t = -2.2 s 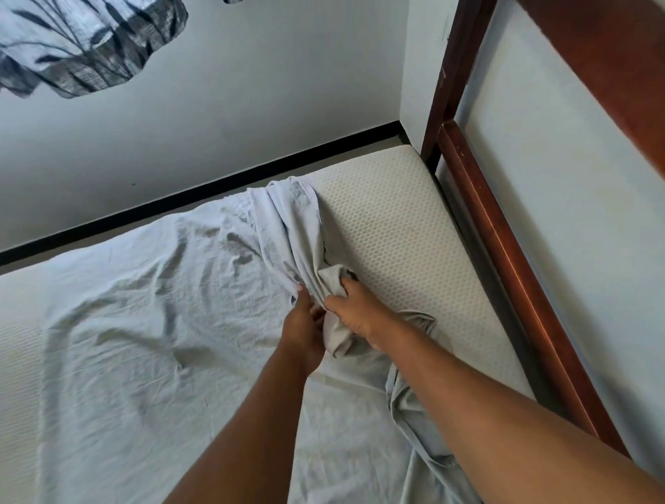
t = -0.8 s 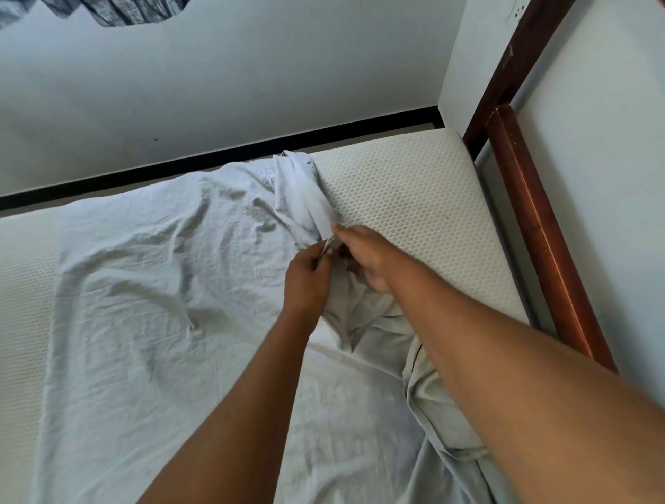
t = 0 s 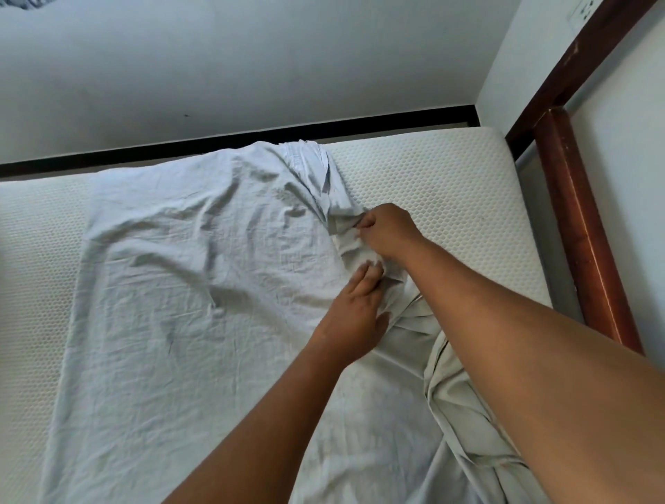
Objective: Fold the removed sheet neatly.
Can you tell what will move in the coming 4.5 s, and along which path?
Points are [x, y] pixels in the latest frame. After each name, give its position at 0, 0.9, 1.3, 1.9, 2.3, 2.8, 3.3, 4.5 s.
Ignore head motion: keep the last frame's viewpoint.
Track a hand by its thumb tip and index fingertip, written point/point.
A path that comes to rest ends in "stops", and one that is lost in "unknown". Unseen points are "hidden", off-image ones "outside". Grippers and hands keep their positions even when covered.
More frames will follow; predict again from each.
light grey bed sheet: [244, 322] [254, 309] [268, 307] [274, 312] [281, 310] [321, 254] [351, 297] [237, 368]
left hand: [388, 310]/[390, 276] [397, 192]/[394, 174] [404, 223]/[406, 230] [401, 253]/[411, 233] [442, 275]/[401, 248] [460, 195]/[453, 194] [450, 312]/[437, 304] outside
right hand: [360, 229]/[361, 232] [406, 197]/[397, 221] [405, 181]/[389, 201] [420, 185]/[397, 193] [423, 185]/[416, 198] [497, 88]/[516, 66] [490, 400]/[497, 409] outside

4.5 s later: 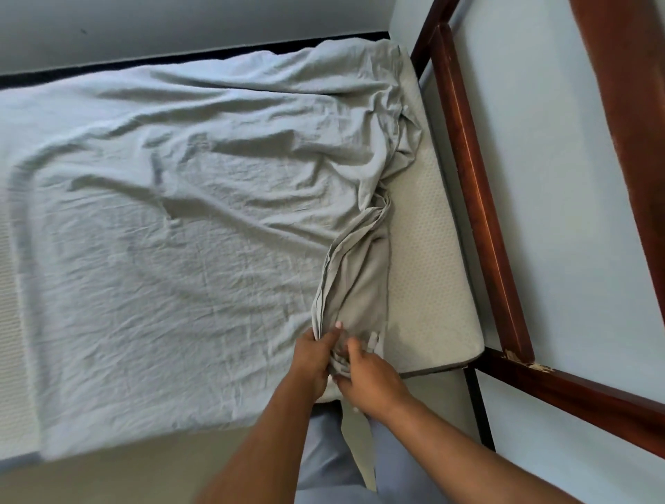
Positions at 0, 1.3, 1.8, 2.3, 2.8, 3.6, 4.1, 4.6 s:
light grey bed sheet: [213, 234] [156, 267] [97, 280] [23, 333] [28, 381] [33, 385] [223, 248] [223, 248]
left hand: [342, 328]/[342, 330] [175, 362]/[190, 353] [58, 380]/[58, 403] outside outside outside [26, 406]/[18, 406] [116, 314]/[98, 297]
right hand: [333, 372]/[344, 348] [237, 229]/[236, 246] [186, 262]/[201, 260] [10, 262]/[33, 259] outside outside [20, 335]/[33, 313] [160, 269]/[179, 244]

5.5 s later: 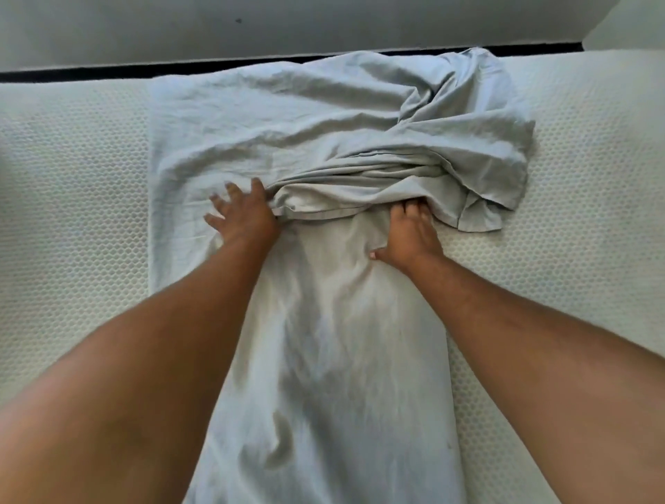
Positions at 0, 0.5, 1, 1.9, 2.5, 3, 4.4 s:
light grey bed sheet: [332, 255] [325, 254] [319, 248] [314, 236] [308, 232] [312, 234] [299, 269]
left hand: [281, 215]/[256, 184] [271, 146]/[273, 142] [319, 140]/[343, 115] [277, 123]/[252, 102] [151, 65]/[143, 65] [270, 115]/[266, 93] [246, 335]/[205, 318]
right hand: [365, 254]/[399, 197] [363, 232]/[365, 188] [363, 236]/[382, 206] [315, 187]/[343, 146] [319, 186]/[323, 104] [318, 187]/[322, 107] [391, 301]/[421, 265]

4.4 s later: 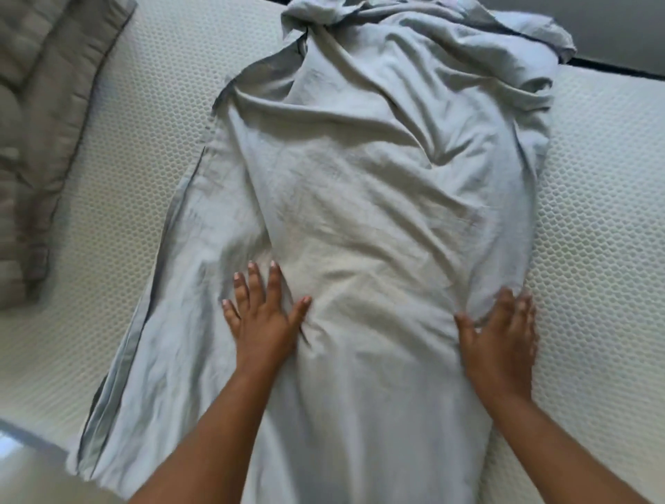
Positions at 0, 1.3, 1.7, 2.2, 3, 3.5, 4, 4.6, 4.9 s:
light grey bed sheet: [353, 249] [424, 311] hidden hidden hidden hidden hidden hidden hidden
left hand: [303, 296]/[271, 265] [248, 170]/[269, 213] unknown
right hand: [459, 319]/[508, 296] outside unknown

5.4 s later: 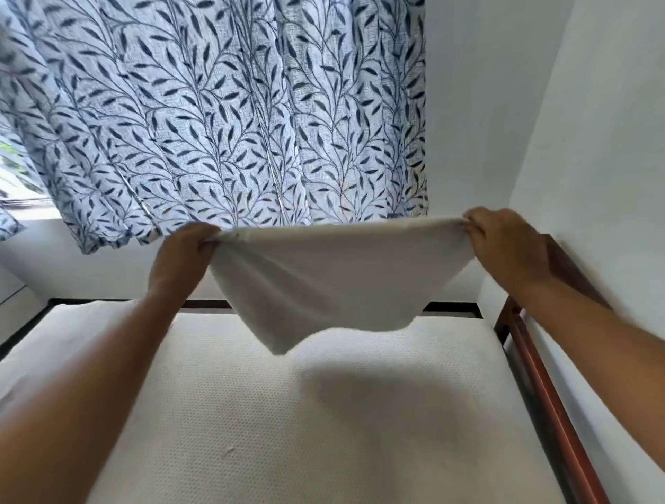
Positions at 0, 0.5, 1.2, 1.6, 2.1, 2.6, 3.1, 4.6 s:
light grey bed sheet: [338, 275] [359, 434] [348, 452] outside [345, 450] [347, 453] [346, 452] [395, 436]
left hand: [212, 244]/[215, 233] outside outside outside [267, 419]/[269, 419] [334, 469]/[326, 443] [270, 493]/outside [385, 489]/[375, 472]
right hand: [469, 222]/[468, 220] outside outside outside [430, 395]/[424, 398] [362, 485]/[368, 463] [372, 490]/[384, 467] [406, 484]/[411, 477]

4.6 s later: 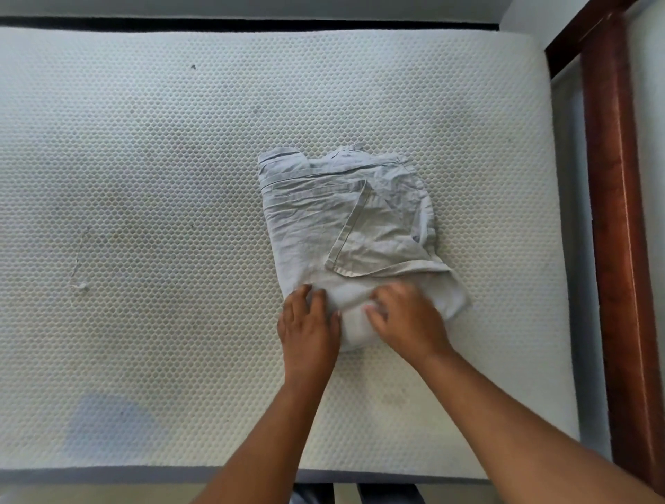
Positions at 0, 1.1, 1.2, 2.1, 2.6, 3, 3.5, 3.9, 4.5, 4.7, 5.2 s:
light grey bed sheet: [355, 244] [352, 254] [349, 267] [314, 347] [316, 360] [327, 386] [323, 405] outside hidden outside outside
left hand: [335, 315]/[320, 294] [318, 257]/[316, 261] [314, 273]/[314, 273] [197, 351]/[229, 343] [233, 388]/[245, 397] [262, 384]/[253, 401] [247, 428]/[257, 425] outside unknown
right hand: [368, 308]/[376, 297] [382, 235]/[398, 236] [379, 252]/[385, 254] [382, 350]/[372, 312] [377, 358]/[390, 338] [382, 361]/[399, 356] [384, 388]/[386, 370] outside/[390, 406] unknown

